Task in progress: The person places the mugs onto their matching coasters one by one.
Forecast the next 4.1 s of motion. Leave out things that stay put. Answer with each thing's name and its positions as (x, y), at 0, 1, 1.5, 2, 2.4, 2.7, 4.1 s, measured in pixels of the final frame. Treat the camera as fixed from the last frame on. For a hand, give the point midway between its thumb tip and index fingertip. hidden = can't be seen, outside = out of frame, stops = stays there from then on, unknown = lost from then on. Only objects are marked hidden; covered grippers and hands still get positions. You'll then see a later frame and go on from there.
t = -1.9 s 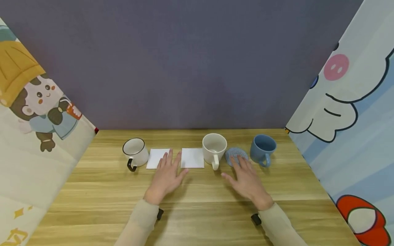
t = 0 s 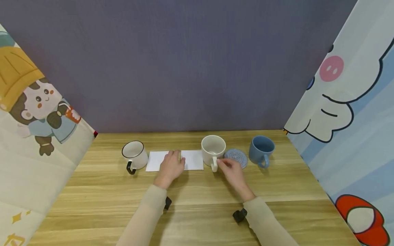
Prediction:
right hand: (219, 162) (215, 161) (214, 162) (213, 162) (213, 162) (214, 162) (210, 157)

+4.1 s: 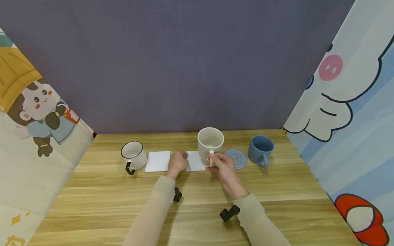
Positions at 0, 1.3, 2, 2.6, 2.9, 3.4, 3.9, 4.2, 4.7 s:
cream mug with cream handle: (210, 144) (201, 147) stops
right hand: (210, 157) (201, 161) (199, 162) (202, 163) (212, 164) (230, 161) (254, 155) (267, 152) (271, 157)

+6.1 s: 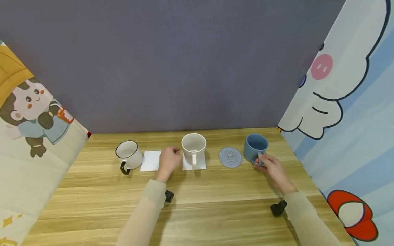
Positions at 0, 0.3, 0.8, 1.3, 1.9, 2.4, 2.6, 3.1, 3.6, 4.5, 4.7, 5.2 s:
left hand: (180, 152) (180, 146) (194, 136) (214, 138) (230, 147) (230, 152) (229, 154) (225, 158) (224, 161) stops

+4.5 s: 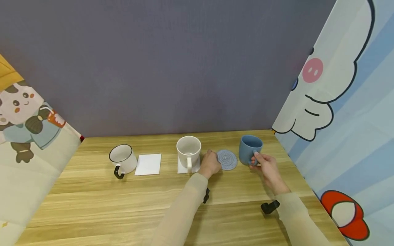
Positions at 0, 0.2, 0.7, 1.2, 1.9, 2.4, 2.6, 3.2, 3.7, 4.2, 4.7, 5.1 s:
blue mug: (250, 149) (250, 149) (249, 145) (247, 143) (241, 143) (236, 144) (234, 145) (230, 148) stops
left hand: (219, 165) (220, 165) (219, 165) (219, 165) (219, 166) (219, 164) (219, 163) (219, 165) (219, 166) (219, 166) (219, 161) (218, 156)
right hand: (256, 156) (256, 157) (255, 156) (253, 156) (246, 156) (241, 157) (239, 158) (235, 160) stops

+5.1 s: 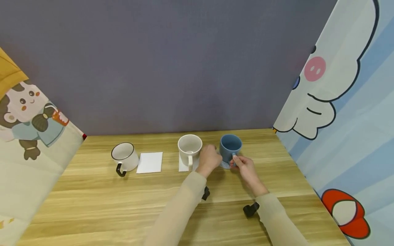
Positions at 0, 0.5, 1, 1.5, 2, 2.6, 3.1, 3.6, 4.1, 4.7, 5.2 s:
left hand: (219, 155) (223, 149) (215, 145) (208, 145) (186, 142) (154, 144) (132, 148) (113, 158) (114, 164) (120, 167) (122, 168)

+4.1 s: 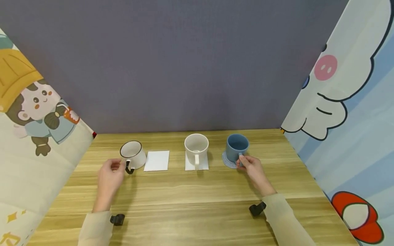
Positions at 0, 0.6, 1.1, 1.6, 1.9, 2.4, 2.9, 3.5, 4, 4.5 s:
left hand: (122, 162) (127, 165) (129, 166) stops
right hand: (241, 159) (241, 159) (241, 159) (242, 160) (243, 161) (240, 152) (233, 141) (220, 136) (209, 134) (199, 132)

